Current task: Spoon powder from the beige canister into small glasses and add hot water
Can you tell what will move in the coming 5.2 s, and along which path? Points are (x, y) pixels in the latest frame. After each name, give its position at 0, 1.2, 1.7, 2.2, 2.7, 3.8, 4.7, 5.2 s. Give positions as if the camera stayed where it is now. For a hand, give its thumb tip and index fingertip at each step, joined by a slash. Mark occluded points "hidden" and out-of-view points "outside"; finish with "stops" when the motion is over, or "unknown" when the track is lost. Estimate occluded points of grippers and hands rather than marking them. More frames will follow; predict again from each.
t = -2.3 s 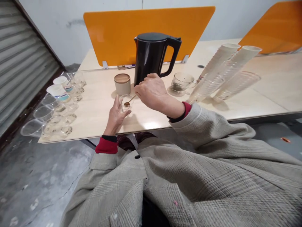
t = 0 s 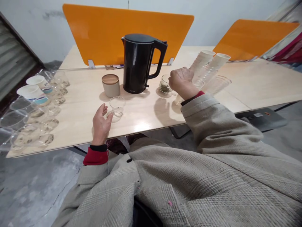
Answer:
left hand: (112, 113)/(105, 103) (118, 119)/(107, 109) stops

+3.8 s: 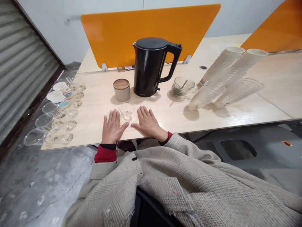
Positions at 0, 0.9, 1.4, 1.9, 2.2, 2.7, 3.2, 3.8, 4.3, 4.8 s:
small clear plastic cup: (127, 112) (127, 112) (127, 112) (127, 112) (127, 112) (128, 112) (122, 106) (93, 94) (90, 87) (90, 88)
right hand: (131, 123)/(138, 109) (131, 123)/(138, 109) (131, 123)/(138, 109) (131, 123)/(138, 109) (130, 122)/(137, 109) (127, 119)/(133, 104) (118, 110)/(123, 100) (90, 92)/(96, 84) (89, 88)/(94, 80) (88, 88)/(92, 78)

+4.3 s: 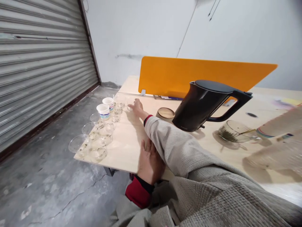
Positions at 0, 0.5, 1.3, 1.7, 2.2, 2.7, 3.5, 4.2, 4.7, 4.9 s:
small clear plastic cup: hidden hidden hidden hidden (300, 152) (286, 149) (290, 150) (278, 142) (171, 138) (169, 137)
left hand: (163, 157)/(162, 142) (162, 157)/(162, 141) (161, 154)/(161, 143) (164, 153)/(156, 140) (163, 152)/(154, 137) (162, 152)/(154, 137) (163, 152)/(154, 137) (161, 151)/(154, 138) (159, 150)/(154, 138) (158, 150)/(154, 138)

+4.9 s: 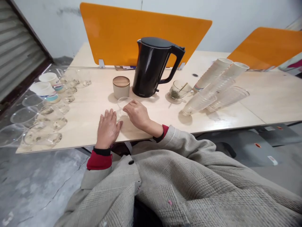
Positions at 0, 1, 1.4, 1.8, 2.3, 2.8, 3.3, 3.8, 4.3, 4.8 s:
long gold spoon: (182, 88) (182, 88) (182, 88) (182, 88) (182, 88) (182, 88) (182, 88) (182, 88) (189, 88) (201, 88)
beige canister: (121, 89) (119, 89) (124, 74) (140, 109) (129, 123) (126, 124) (130, 123) stops
round wooden lid: (121, 81) (119, 81) (125, 63) (145, 103) (131, 122) (131, 124) (161, 106) (163, 112) (159, 112) (159, 112)
left hand: (119, 121)/(115, 112) (120, 121)/(116, 113) (120, 121)/(116, 113) (111, 117)/(108, 111) (129, 134)/(119, 111) (133, 132)/(123, 112) (136, 133)/(122, 113) stops
right hand: (124, 109)/(123, 113) (115, 90)/(119, 79) (118, 73)/(126, 55) (136, 111)/(137, 88) (123, 133)/(126, 107) (121, 128)/(126, 108) (142, 110)/(148, 93) (153, 110)/(161, 100) unknown

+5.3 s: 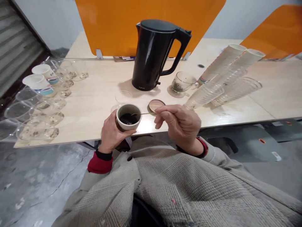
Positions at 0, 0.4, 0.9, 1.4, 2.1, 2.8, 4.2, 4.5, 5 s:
long gold spoon: (150, 113) (139, 113) (136, 115) (142, 108) (152, 89) (136, 90) (183, 80) stops
round wooden lid: (157, 106) (157, 106) (157, 106) (157, 106) (157, 106) (157, 106) (157, 106) (154, 108) (134, 120)
left hand: (135, 130)/(120, 109) (134, 130)/(120, 109) (134, 130)/(120, 110) (135, 130)/(120, 109) (135, 130)/(120, 109) (134, 130)/(119, 109) (133, 128)/(119, 109) (134, 131)/(119, 111) (137, 135)/(125, 115)
right hand: (163, 112)/(154, 113) (142, 107)/(141, 113) (137, 109)/(139, 117) (151, 96)/(149, 104) (174, 74)/(163, 84) (148, 81)/(142, 89) (177, 81)/(183, 73) (147, 111)/(151, 98) (131, 133)/(129, 105)

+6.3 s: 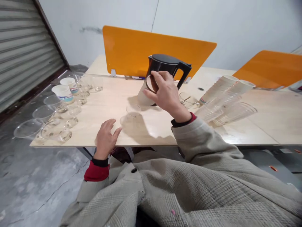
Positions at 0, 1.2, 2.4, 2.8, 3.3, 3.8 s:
beige canister: (149, 91) (130, 93) stops
round wooden lid: (154, 83) (130, 86) stops
black electric kettle: (163, 71) (163, 71) (163, 71) (167, 78) (175, 94) (197, 140)
left hand: (121, 126)/(117, 120) (124, 128)/(118, 117) (126, 126)/(119, 112) (126, 125)/(118, 112) (143, 134)/(135, 115) (166, 130)/(158, 119)
right hand: (144, 91)/(148, 73) (144, 93)/(137, 98) (181, 75)/(186, 73) unknown

